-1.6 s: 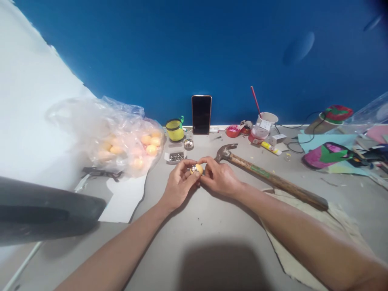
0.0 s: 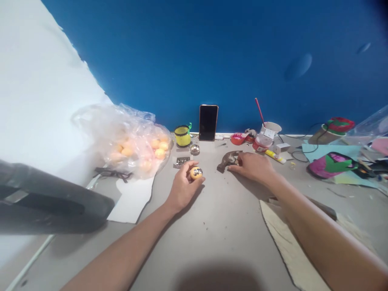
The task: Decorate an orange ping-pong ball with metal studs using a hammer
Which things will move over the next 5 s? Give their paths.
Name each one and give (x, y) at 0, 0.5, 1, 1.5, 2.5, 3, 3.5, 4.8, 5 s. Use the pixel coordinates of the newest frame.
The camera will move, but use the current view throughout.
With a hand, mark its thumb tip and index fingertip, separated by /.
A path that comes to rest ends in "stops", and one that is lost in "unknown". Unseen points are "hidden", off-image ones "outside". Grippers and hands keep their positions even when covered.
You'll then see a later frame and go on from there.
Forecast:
orange ping-pong ball with metal studs: (196, 173) (200, 175) (201, 176) (202, 178) (201, 175) (203, 180) (201, 175) (198, 175) (196, 174)
claw hammer with wooden handle: (272, 185) (268, 173) (260, 164) (252, 164) (254, 167) (260, 168) (254, 166) (260, 168) (276, 174)
left hand: (204, 177)/(200, 166) (207, 180)/(202, 172) (209, 183)/(204, 175) (210, 186)/(207, 179) (209, 184)/(205, 171) (210, 186)/(207, 176) (210, 183)/(204, 175) (209, 181)/(206, 174) (203, 179)/(203, 175)
right hand: (230, 164)/(241, 164) (233, 162)/(237, 158) (224, 159)/(229, 159) (225, 160)/(229, 163) (224, 160)/(227, 157) (224, 161)/(226, 159) (224, 160)/(227, 160) (225, 159)/(228, 159) (233, 158)/(235, 152)

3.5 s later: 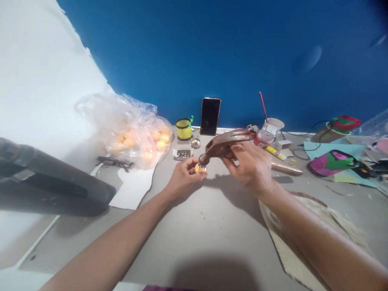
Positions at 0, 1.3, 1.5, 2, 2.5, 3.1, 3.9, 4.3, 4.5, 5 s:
claw hammer with wooden handle: (252, 159) (259, 162) (275, 169) (270, 172) stops
left hand: (209, 176)/(203, 168) (207, 174)/(205, 167) (202, 171)/(202, 168) (194, 159)/(201, 164) (194, 157)/(205, 165) (198, 158)/(211, 159) (205, 164)/(208, 161) (206, 167)/(209, 160) (209, 172)/(205, 158) (210, 173)/(204, 159)
right hand: (222, 153)/(226, 154) (224, 153)/(227, 153) (233, 152)/(234, 146) (234, 154)/(238, 151) (235, 154)/(237, 152) (205, 178)/(202, 169) (205, 176)/(199, 164) (206, 175)/(199, 161) (205, 176)/(202, 163) (207, 176)/(199, 165)

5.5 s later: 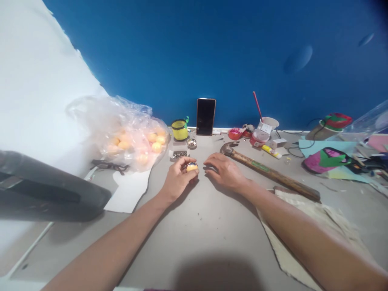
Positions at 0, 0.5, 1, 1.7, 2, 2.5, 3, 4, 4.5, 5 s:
orange ping-pong ball with metal studs: (192, 168) (200, 176) (201, 177) (201, 176) (201, 176) (193, 172) (185, 168) (189, 167) (192, 166) (194, 165)
left hand: (200, 172)/(195, 163) (205, 182)/(204, 173) (205, 182)/(204, 176) (204, 179)/(204, 173) (204, 179)/(205, 173) (197, 167)/(196, 168) (197, 167)/(195, 170) (196, 170)/(197, 165) (191, 161)/(197, 158) (192, 160)/(197, 161)
right hand: (207, 170)/(204, 167) (200, 156)/(199, 158) (181, 153)/(179, 155) (182, 152)/(180, 153) (184, 150)/(180, 150) (198, 151)/(195, 153) (202, 166)/(200, 168) (200, 164)/(201, 164) (204, 156)/(206, 160) (205, 159)/(206, 160)

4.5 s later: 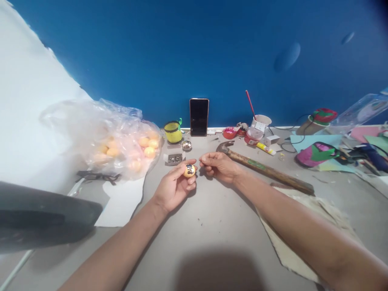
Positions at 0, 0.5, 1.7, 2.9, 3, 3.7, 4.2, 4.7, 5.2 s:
orange ping-pong ball with metal studs: (189, 171) (191, 170) (186, 170) (186, 177) stops
small metal stud: (199, 160) (199, 163) (199, 166) (191, 174) stops
left hand: (188, 165)/(194, 162) (189, 164)/(194, 164) (182, 160)/(191, 164) (185, 161)/(189, 172) stops
right hand: (201, 160)/(203, 163) (202, 163)/(203, 163) (202, 166)/(203, 165) (193, 179)/(193, 177) (192, 179)/(193, 177) stops

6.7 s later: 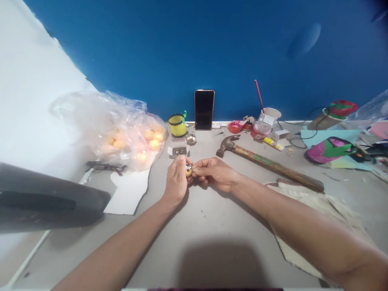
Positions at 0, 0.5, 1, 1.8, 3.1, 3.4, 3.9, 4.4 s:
orange ping-pong ball with metal studs: (189, 170) (188, 170) (184, 164) (190, 158) (194, 160) stops
left hand: (189, 156)/(191, 167) (189, 160)/(191, 168) (185, 153)/(187, 158) (196, 159)/(192, 154) (199, 165)/(196, 159) stops
right hand: (191, 172)/(193, 174) (190, 176)/(193, 176) (193, 169)/(194, 170) (203, 154)/(203, 157) (199, 158)/(200, 163) stops

